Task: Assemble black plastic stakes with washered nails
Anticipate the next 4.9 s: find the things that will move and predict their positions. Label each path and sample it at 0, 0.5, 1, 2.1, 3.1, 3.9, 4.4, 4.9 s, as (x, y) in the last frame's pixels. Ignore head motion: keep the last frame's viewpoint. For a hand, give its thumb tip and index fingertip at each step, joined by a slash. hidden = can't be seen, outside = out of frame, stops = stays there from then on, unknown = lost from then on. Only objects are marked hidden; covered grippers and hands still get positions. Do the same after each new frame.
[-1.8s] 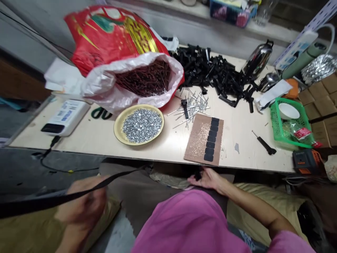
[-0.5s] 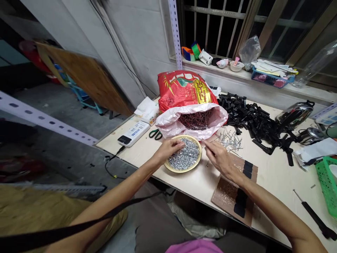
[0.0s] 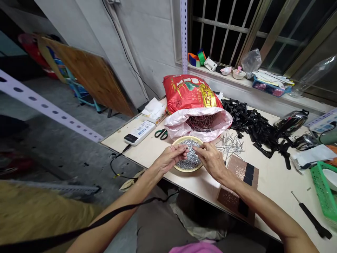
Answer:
black plastic stake with nail: hidden (226, 164) (230, 156) hidden (277, 188) (281, 188) (278, 188) (280, 202)
left hand: (190, 148)/(186, 148) (191, 149)/(188, 150) (197, 152)/(192, 154) (197, 153)/(193, 160) unknown
right hand: (196, 151)/(191, 148) (199, 154)/(192, 151) (202, 153)/(200, 156) (198, 158)/(200, 161) (249, 173)/(245, 171) (256, 181)/(252, 182) (256, 175)/(251, 175) (256, 184)/(251, 185)

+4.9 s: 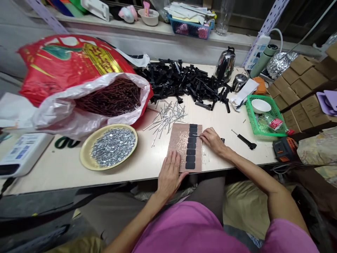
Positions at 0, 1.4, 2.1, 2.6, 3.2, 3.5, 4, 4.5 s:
bunch of black plastic stakes: hidden hidden hidden hidden (156, 99) (161, 102) (146, 92) (159, 95)
left hand: (187, 170)/(179, 152) (138, 120)/(140, 125) (149, 107)/(155, 101) (166, 104)/(167, 109) (167, 102)/(164, 107) (163, 103)/(165, 97) (150, 86)/(155, 90) (167, 91)/(166, 88)
right hand: (201, 135)/(199, 138) (168, 99)/(165, 102) (168, 95)/(167, 91) (179, 102)/(179, 103) (181, 92)/(180, 92) (173, 91)/(171, 92) (151, 89)/(159, 96) unknown

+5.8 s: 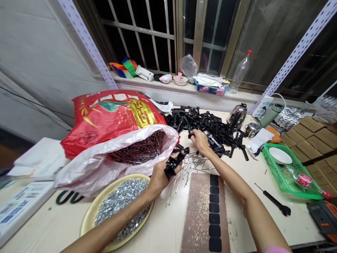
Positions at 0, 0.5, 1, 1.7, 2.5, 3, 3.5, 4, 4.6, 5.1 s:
bunch of black plastic stakes: (174, 164) (171, 153) (159, 160) (137, 186) (136, 200) (128, 202) (115, 185) (131, 183) (135, 181) (110, 191)
left hand: (183, 164)/(182, 160) (184, 158)/(182, 156) (170, 162)/(169, 154) (158, 186)/(155, 183) (151, 198)/(149, 185) (150, 192)/(145, 187) (139, 182)/(136, 176) (146, 188)/(144, 183) (147, 184)/(144, 182) (138, 185)/(136, 176)
right hand: (192, 139)/(188, 138) (199, 144)/(201, 145) (169, 159)/(165, 158) (193, 156)/(189, 155) (146, 173)/(153, 156) (164, 166)/(162, 166) (173, 164)/(172, 166) (152, 163)/(151, 142) (158, 163)/(158, 164) (164, 160)/(162, 161)

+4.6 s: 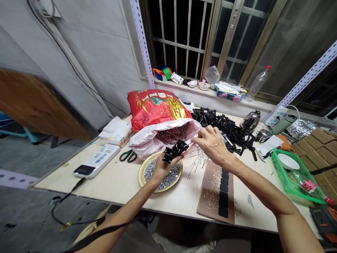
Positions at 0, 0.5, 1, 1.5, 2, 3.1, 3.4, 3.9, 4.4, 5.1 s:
bunch of black plastic stakes: (175, 152) (161, 154) (159, 150) (175, 152) (166, 148) (174, 148) (168, 145) (163, 139) (176, 148) (180, 144)
left hand: (183, 155)/(179, 155) (178, 154)/(174, 150) (170, 148)/(165, 146) (187, 153)/(183, 147) (178, 151)/(172, 150) (185, 153)/(179, 152) (179, 148)/(175, 146) (174, 145)/(170, 141) (185, 154)/(178, 154) (188, 149)/(184, 145)
right hand: (194, 141)/(192, 142) (191, 144)/(189, 145) (188, 153)/(187, 154) (183, 136)/(183, 132) (196, 149)/(195, 151) (181, 145)/(169, 142) (186, 145)/(182, 144) (195, 148)/(195, 149) (181, 139)/(180, 140) (182, 140)/(181, 147)

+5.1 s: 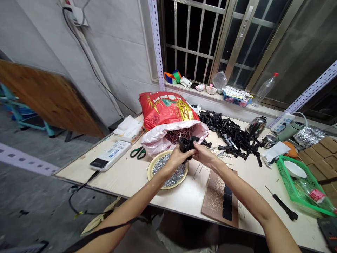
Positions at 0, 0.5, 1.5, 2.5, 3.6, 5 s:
bunch of black plastic stakes: (188, 145) (198, 146) (201, 141) (185, 143) (199, 162) (206, 168)
left hand: (196, 150)/(191, 146) (202, 151)/(197, 149) (202, 141)/(200, 148) (194, 138)/(184, 146) (201, 150)/(203, 155) (194, 157)/(193, 158)
right hand: (191, 141)/(188, 148) (192, 142)/(192, 145) (195, 141)/(195, 140) (206, 144)/(208, 146) (191, 158)/(194, 156) (195, 175)/(189, 179)

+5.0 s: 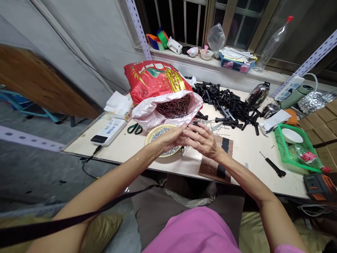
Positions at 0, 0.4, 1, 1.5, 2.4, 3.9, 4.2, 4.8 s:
bunch of black plastic stakes: (193, 131) (184, 128) stops
left hand: (188, 127)/(187, 128) (171, 144)/(169, 148) (170, 136)/(169, 133) (167, 130)/(165, 128) (172, 134)/(171, 135) (171, 133)/(169, 134) (172, 134)/(170, 135) (171, 131)/(171, 133)
right hand: (188, 142)/(182, 145) (199, 133)/(192, 131) (183, 138)/(176, 135) (179, 139)/(170, 133) (177, 137)/(176, 137) (176, 136)/(176, 137) (177, 136)/(178, 138) (180, 135)/(180, 136)

